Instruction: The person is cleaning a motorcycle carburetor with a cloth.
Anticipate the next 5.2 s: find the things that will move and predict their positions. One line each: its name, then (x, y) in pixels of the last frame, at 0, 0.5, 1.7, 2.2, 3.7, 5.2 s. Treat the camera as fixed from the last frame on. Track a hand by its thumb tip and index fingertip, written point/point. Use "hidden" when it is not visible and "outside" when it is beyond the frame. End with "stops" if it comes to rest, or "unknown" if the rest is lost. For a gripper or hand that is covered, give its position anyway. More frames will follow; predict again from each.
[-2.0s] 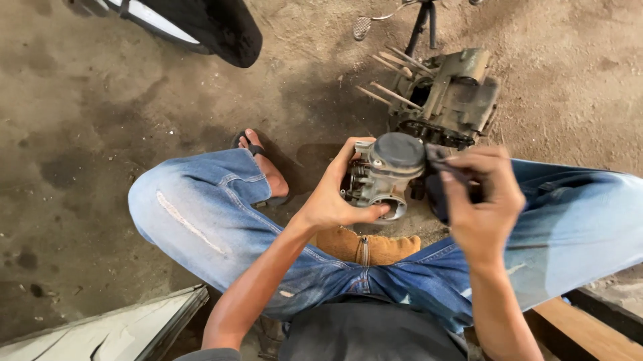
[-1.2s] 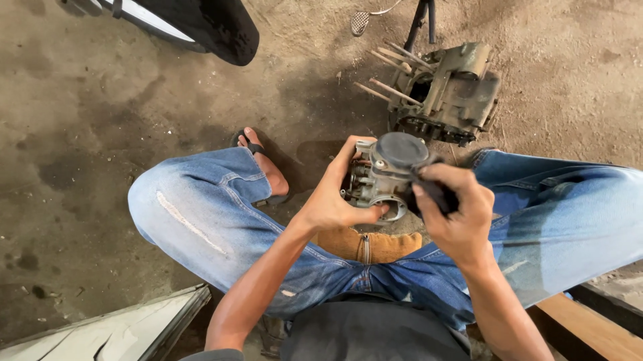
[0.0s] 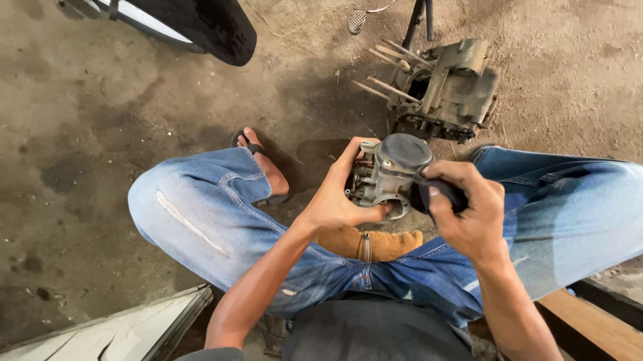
dark cleaning cloth: (440, 196) (441, 193) (447, 181) (445, 188) (427, 197) (444, 183)
left hand: (388, 209)/(385, 148) (389, 209)/(384, 148) (388, 210)/(384, 148) (383, 211)/(380, 146) (386, 204)/(379, 148) (371, 210)/(373, 144)
right hand: (436, 187)/(435, 170) (444, 186)/(439, 169) (462, 173)/(483, 158) (429, 173)/(437, 168) (400, 181)/(412, 177) (444, 167)/(454, 166)

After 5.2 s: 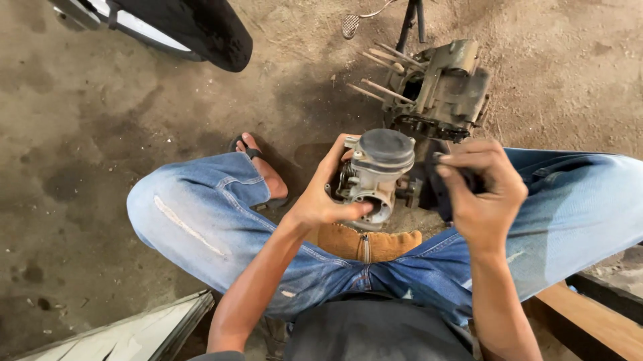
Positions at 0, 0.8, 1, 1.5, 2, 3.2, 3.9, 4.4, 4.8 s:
dark cleaning cloth: (440, 180) (438, 191) (435, 184) (431, 188) (429, 186) (427, 189) (415, 180) (412, 186) (409, 178)
left hand: (369, 209)/(370, 144) (367, 211)/(365, 136) (370, 212)/(374, 142) (377, 207)/(371, 147) (380, 201)/(371, 147) (383, 208)/(375, 148) (378, 212)/(381, 150) (382, 217)/(386, 153) (382, 213)/(384, 155)
right hand: (440, 165)/(450, 163) (411, 178)/(424, 174) (436, 166)/(449, 163) (410, 176)/(419, 165) (418, 174)/(426, 159) (398, 180)/(405, 168) (432, 159)/(413, 159) (417, 180)/(402, 153) (419, 157)/(419, 153)

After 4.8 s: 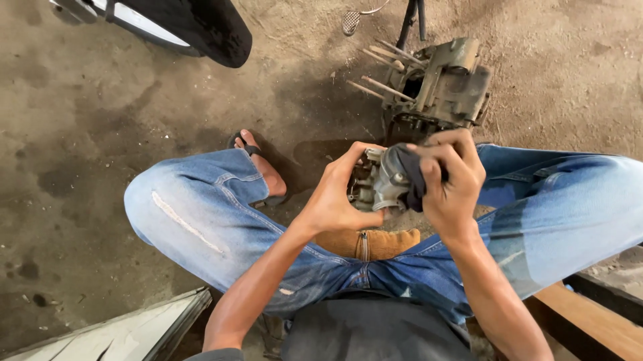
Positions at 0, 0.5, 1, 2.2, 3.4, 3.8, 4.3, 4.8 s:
metal carburetor with black cap: (380, 178) (387, 176) (386, 174) (388, 176) (382, 166) (384, 168) (383, 166) (382, 172)
dark cleaning cloth: (411, 174) (449, 168) (418, 181) (455, 179) (458, 187) (419, 194) (427, 184) (407, 194)
left hand: (384, 210)/(385, 152) (384, 207)/(383, 148) (386, 207)/(383, 147) (386, 209)/(384, 146) (384, 196)/(374, 137) (381, 198)/(375, 138) (383, 198)/(370, 139) (388, 200)/(377, 139)
right hand: (421, 154)/(420, 150) (471, 140)/(464, 147) (416, 182)/(419, 169) (469, 166)/(484, 160) (465, 170)/(471, 161) (408, 178)/(415, 172) (430, 161)/(431, 157) (394, 179)/(404, 165)

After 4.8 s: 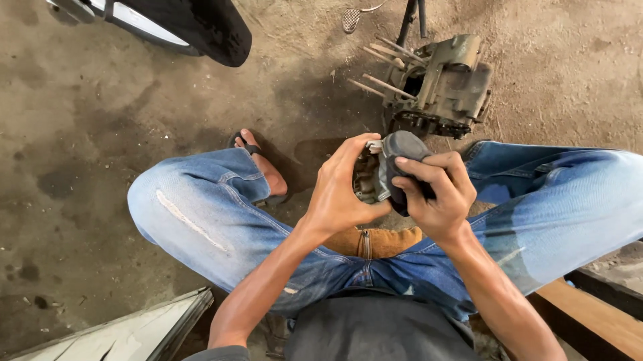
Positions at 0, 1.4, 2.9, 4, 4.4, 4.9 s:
metal carburetor with black cap: (383, 168) (380, 163) (402, 179) (379, 168) stops
dark cleaning cloth: (408, 191) (406, 154) (434, 134) (421, 190) (422, 186) (413, 190)
left hand: (389, 197)/(378, 136) (399, 194)/(375, 138) (400, 201)/(405, 143) (385, 187)/(378, 151) (387, 187)/(377, 155) (385, 183)/(373, 148)
right hand: (395, 176)/(405, 162) (412, 142)/(403, 121) (440, 138)/(434, 128) (401, 178)/(405, 167) (405, 177)/(408, 168) (399, 182)/(400, 170)

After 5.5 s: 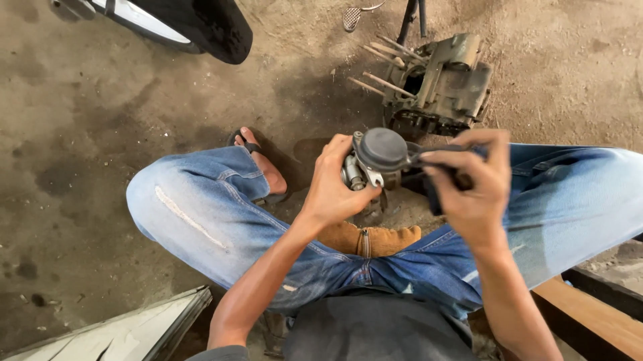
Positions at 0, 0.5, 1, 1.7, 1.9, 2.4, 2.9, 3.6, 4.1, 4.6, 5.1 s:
dark cleaning cloth: (434, 180) (436, 179) (425, 188) (403, 181) (406, 190) (398, 186) (397, 190) (391, 191) (394, 192) (391, 187) (422, 190)
left hand: (376, 184)/(368, 151) (379, 187)/(378, 155) (383, 178)/(370, 143) (374, 178)/(355, 141) (375, 176)/(354, 140) (375, 182)/(366, 144) (372, 180)/(362, 139) (372, 180)/(364, 139) (374, 175)/(367, 138) (370, 177)/(365, 137) (378, 178)/(360, 142)
right hand: (429, 164)/(432, 154) (436, 163)/(443, 157) (411, 172)/(412, 160) (379, 165)/(380, 152) (387, 176)/(384, 161) (379, 176)/(380, 160) (375, 180)/(376, 169) (378, 158)/(385, 150) (380, 162)/(390, 153) (378, 155)/(394, 150) (411, 169)/(419, 161)

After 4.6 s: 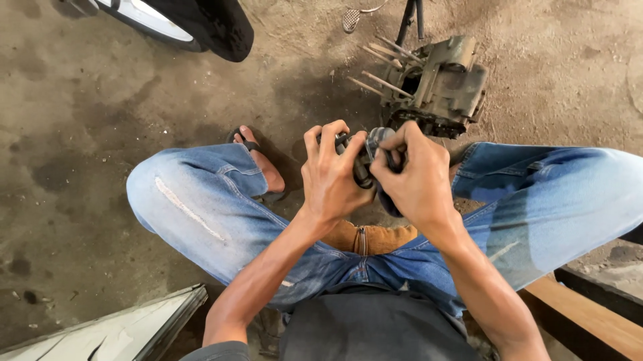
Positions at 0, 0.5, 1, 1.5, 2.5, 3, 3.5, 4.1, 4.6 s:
metal carburetor with black cap: (367, 156) (372, 160) (366, 160) (371, 170) (372, 179) (364, 176) (363, 178) (359, 167) (362, 167)
dark cleaning cloth: (390, 185) (419, 188) (400, 189) (401, 159) (426, 149) (392, 159) (388, 157) (373, 154) (384, 157)
left hand: (369, 175)/(365, 135) (377, 176)/(360, 140) (375, 176)/(358, 140) (383, 190)/(378, 149) (376, 182)/(385, 148) (375, 190)/(371, 155) (368, 188)/(372, 149) (366, 183)/(359, 146) (371, 184)/(360, 146)
right hand: (378, 153)/(393, 148) (410, 167)/(417, 159) (376, 168)/(379, 155) (395, 161)/(397, 148) (455, 144)/(436, 133) (398, 158)/(393, 148) (406, 168)/(391, 153) (375, 165)/(370, 133) (384, 165)/(369, 133)

